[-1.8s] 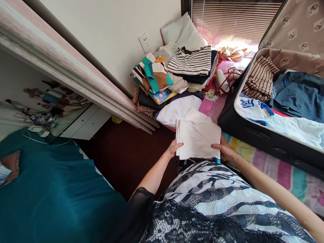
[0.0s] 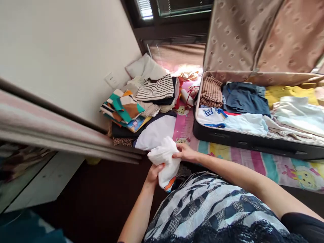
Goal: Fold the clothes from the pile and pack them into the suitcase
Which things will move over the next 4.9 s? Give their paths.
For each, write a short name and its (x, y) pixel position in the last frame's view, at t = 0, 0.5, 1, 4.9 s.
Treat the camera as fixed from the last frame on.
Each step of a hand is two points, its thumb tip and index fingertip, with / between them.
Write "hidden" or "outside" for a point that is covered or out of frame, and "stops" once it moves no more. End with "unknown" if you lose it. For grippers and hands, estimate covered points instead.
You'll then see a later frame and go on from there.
white garment with orange print: (166, 161) (253, 105) outside (244, 92)
teal and orange patterned garment: (123, 107) (123, 107) (123, 107) (109, 105)
left hand: (165, 164)/(166, 157) (225, 109)/(222, 105) (267, 59)/(263, 56) (111, 107)/(105, 103)
right hand: (170, 158)/(167, 149) (262, 90)/(243, 94) outside (210, 105)/(208, 100)

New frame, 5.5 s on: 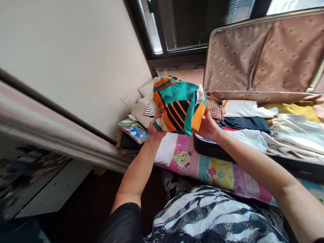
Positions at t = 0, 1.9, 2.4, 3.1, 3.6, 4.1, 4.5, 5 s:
teal and orange patterned garment: (178, 105) (219, 129) (217, 132) stops
black and white striped top: (149, 109) (149, 109) (149, 109) (149, 109) (155, 102) (173, 156) (174, 159) (180, 173)
right hand: (201, 104)/(185, 113) (219, 144)/(214, 131) (220, 135)/(216, 128) (215, 132)/(212, 128) (194, 143)/(188, 135) (192, 175)/(183, 166) (199, 172)/(194, 169) (201, 180)/(198, 176)

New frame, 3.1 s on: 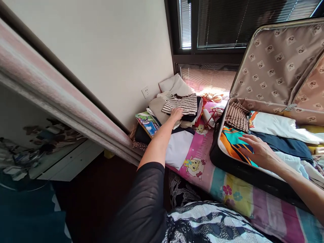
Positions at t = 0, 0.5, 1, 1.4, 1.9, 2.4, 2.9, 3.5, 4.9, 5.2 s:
black and white striped top: (181, 104) (185, 102) (187, 162) (188, 166) (192, 182) (185, 167) (186, 170) (190, 178) (278, 136) (280, 135)
left hand: (182, 115)/(184, 111) (174, 106)/(179, 104) (185, 183)/(188, 179) (166, 185)/(171, 181) (177, 206)/(179, 198) (165, 160)/(165, 161) (176, 171)/(173, 170) (170, 176)/(167, 172) (273, 148)/(272, 135) (257, 139)/(261, 138)
right hand: (239, 146)/(236, 140) (218, 155)/(212, 145) (201, 184)/(193, 172) (210, 185)/(205, 179) (216, 197)/(210, 190) (200, 162)/(206, 150) (205, 167)/(206, 160) (210, 182)/(209, 177) unknown

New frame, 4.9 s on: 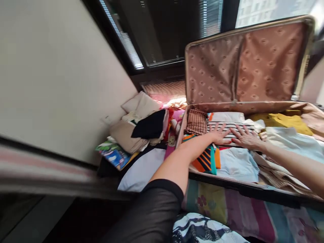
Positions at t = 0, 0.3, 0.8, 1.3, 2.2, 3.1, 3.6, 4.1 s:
navy blue garment: (150, 126) (150, 126) (150, 126) (149, 121) (135, 113) (161, 193) (151, 196) (123, 196)
left hand: (232, 143)/(230, 130) (212, 141)/(216, 139) (153, 140)/(153, 128) (148, 129)/(150, 126) (128, 111)/(130, 107) (147, 194)/(150, 186) (149, 206)/(152, 205) (129, 202)/(131, 188)

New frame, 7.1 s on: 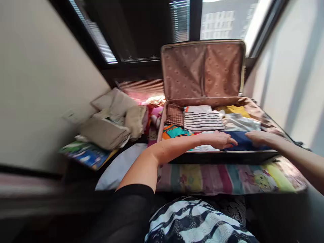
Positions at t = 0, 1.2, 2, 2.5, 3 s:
right hand: (241, 126)/(251, 135) (167, 174)/(163, 170) stops

